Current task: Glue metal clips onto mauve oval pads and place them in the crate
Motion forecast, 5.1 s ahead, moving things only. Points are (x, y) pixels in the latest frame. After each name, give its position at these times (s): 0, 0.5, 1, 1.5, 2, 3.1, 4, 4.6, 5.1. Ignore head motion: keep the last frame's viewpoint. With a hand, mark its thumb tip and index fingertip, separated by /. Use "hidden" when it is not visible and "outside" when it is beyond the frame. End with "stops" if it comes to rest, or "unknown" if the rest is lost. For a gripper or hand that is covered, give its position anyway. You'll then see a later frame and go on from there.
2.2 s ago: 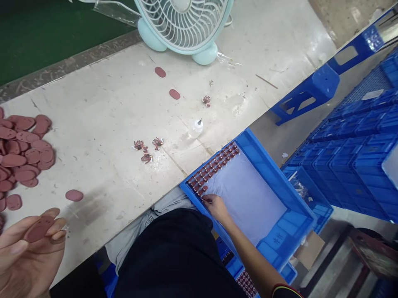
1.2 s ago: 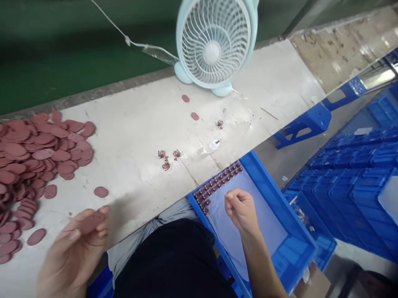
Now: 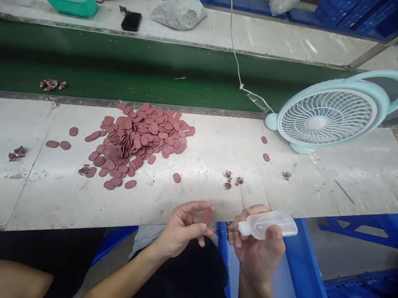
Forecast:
clear glue bottle: (267, 225) (256, 238) (259, 241) (261, 243) (280, 204) (274, 190) stops
mauve oval pad: (207, 218) (209, 221) (210, 222) (209, 222) (206, 220) (199, 216) (206, 223) (210, 216) (257, 246)
metal clip: (239, 180) (239, 180) (239, 180) (239, 180) (239, 180) (228, 213) (210, 219) (213, 215) (254, 244)
left hand: (208, 227)/(210, 206) (207, 224)/(211, 211) (208, 225)/(212, 213) (207, 226)/(211, 214) (203, 225)/(207, 213) (197, 222)/(200, 211) (203, 229)/(201, 230) (201, 224)/(201, 215) (182, 184)/(181, 177)
right hand: (275, 223)/(250, 215) (242, 231)/(240, 217) (243, 233)/(242, 218) (247, 236)/(243, 221) (292, 200)/(275, 189) (231, 213)/(229, 205) (210, 225)/(209, 218) (220, 219)/(217, 212) (259, 249)/(258, 246)

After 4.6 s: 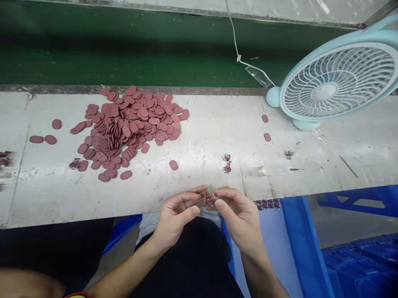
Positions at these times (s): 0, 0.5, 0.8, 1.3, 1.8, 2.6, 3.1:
mauve oval pad: (208, 199) (259, 225) (241, 232) (233, 227) (233, 227) (231, 232) (236, 230)
metal clip: (213, 198) (260, 223) (245, 230) (236, 225) (236, 225) (234, 231) (239, 229)
left hand: (200, 207)/(200, 199) (179, 171)/(178, 163) (179, 171)/(179, 160) (175, 175)/(176, 166) (174, 174)/(173, 165) stops
right hand: (219, 201)/(216, 195) (261, 227)/(261, 224) (242, 232)/(239, 231) (231, 228)/(233, 225) (232, 227)/(233, 224) (227, 233)/(227, 232) (235, 229)/(234, 231)

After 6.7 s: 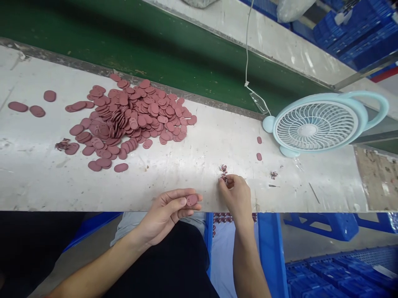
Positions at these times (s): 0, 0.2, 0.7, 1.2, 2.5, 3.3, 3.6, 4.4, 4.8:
mauve oval pad: (192, 199) (190, 201) (197, 208) (198, 208) (238, 214) (252, 236) (246, 238) (220, 230) (219, 229)
metal clip: (225, 178) (222, 185) (203, 206) (203, 205) (237, 211) (250, 234) (245, 236) (219, 228) (219, 227)
small bunch of mauve oval pads: hidden hidden hidden hidden (182, 131) (187, 174) stops
left hand: (189, 198)/(195, 192) (189, 199)/(195, 192) (194, 212)/(199, 199) (195, 212)/(196, 214) (191, 157)/(190, 140) (181, 173)/(185, 160) (174, 162)/(174, 158) (170, 157)/(169, 150) (170, 156)/(168, 149)
right hand: (221, 179)/(224, 179) (219, 187)/(221, 184) (204, 213)/(201, 204) (204, 213)/(201, 205) (241, 216)/(238, 210) (253, 239)/(251, 236) (246, 239)/(244, 238) (217, 228)/(219, 227) (217, 228)/(219, 225)

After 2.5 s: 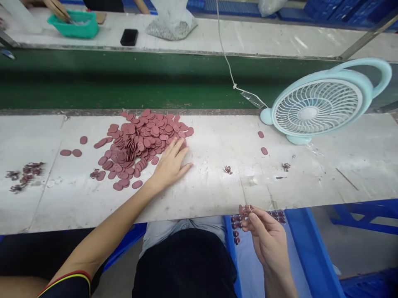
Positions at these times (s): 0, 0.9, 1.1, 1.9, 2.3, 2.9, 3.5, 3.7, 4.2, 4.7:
mauve oval pad: (245, 212) (275, 238) (272, 241) (243, 236) (242, 235) (238, 238) (238, 237) (239, 238) (255, 232) hidden
metal clip: (246, 210) (276, 237) (272, 239) (243, 234) (242, 233) (239, 236) (239, 235) (240, 236) (255, 231) hidden
mauve oval pad: hidden hidden (171, 169) (169, 168) (169, 168) (170, 170) (170, 170) (171, 171) (180, 191) (200, 207)
small bunch of mauve oval pads: (181, 144) (193, 181) stops
left hand: (192, 165)/(189, 150) (186, 181)/(188, 169) (178, 172)/(179, 169) (172, 168)/(170, 162) (171, 168)/(169, 161) (172, 170)/(171, 165) (171, 171)/(170, 165) (172, 170)/(171, 165) (181, 190)/(179, 181) (198, 207)/(199, 199)
right hand: (250, 215)/(248, 209) (277, 241)/(276, 238) (272, 243)/(270, 242) (240, 234)/(242, 233) (240, 234)/(241, 231) (235, 238)/(238, 236) (234, 237)/(236, 236) (235, 236)/(237, 235) (289, 227)/(273, 226) (278, 179)/(262, 172)

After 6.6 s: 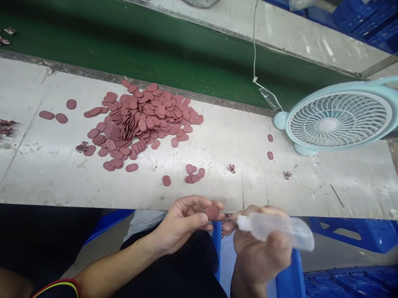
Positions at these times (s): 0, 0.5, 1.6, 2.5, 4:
clear glue bottle: (275, 229) (271, 183) stops
metal clip: (231, 168) (231, 168) (218, 185) (204, 204) (239, 246)
mauve oval pad: (212, 213) (194, 200) (186, 198) (197, 207) (240, 249)
left hand: (209, 217)/(212, 205) (192, 203)/(193, 194) (184, 201)/(184, 194) (195, 211)/(194, 215) (172, 184)/(167, 173)
right hand: (277, 224)/(268, 209) (279, 188)/(267, 177) (218, 187)/(217, 183) (203, 209)/(198, 200) (242, 249)/(238, 247)

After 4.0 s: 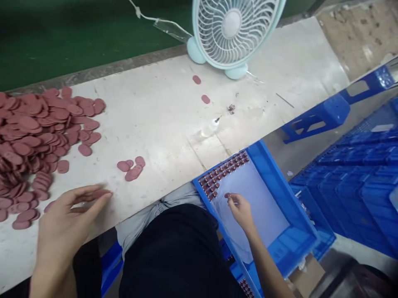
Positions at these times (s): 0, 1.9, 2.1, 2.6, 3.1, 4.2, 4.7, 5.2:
metal clip: (228, 195) hidden (217, 197) (216, 200) (215, 201) hidden hidden hidden
mauve oval pad: (228, 197) hidden (217, 198) (216, 202) (214, 203) hidden hidden hidden
mauve oval pad: (99, 194) (97, 191) (97, 191) (96, 191) (98, 191) hidden (50, 197) (74, 196)
bunch of metal clips: hidden hidden hidden hidden hidden hidden (70, 63) (88, 123)
left hand: (111, 194)/(101, 186) (104, 187)/(93, 186) stops

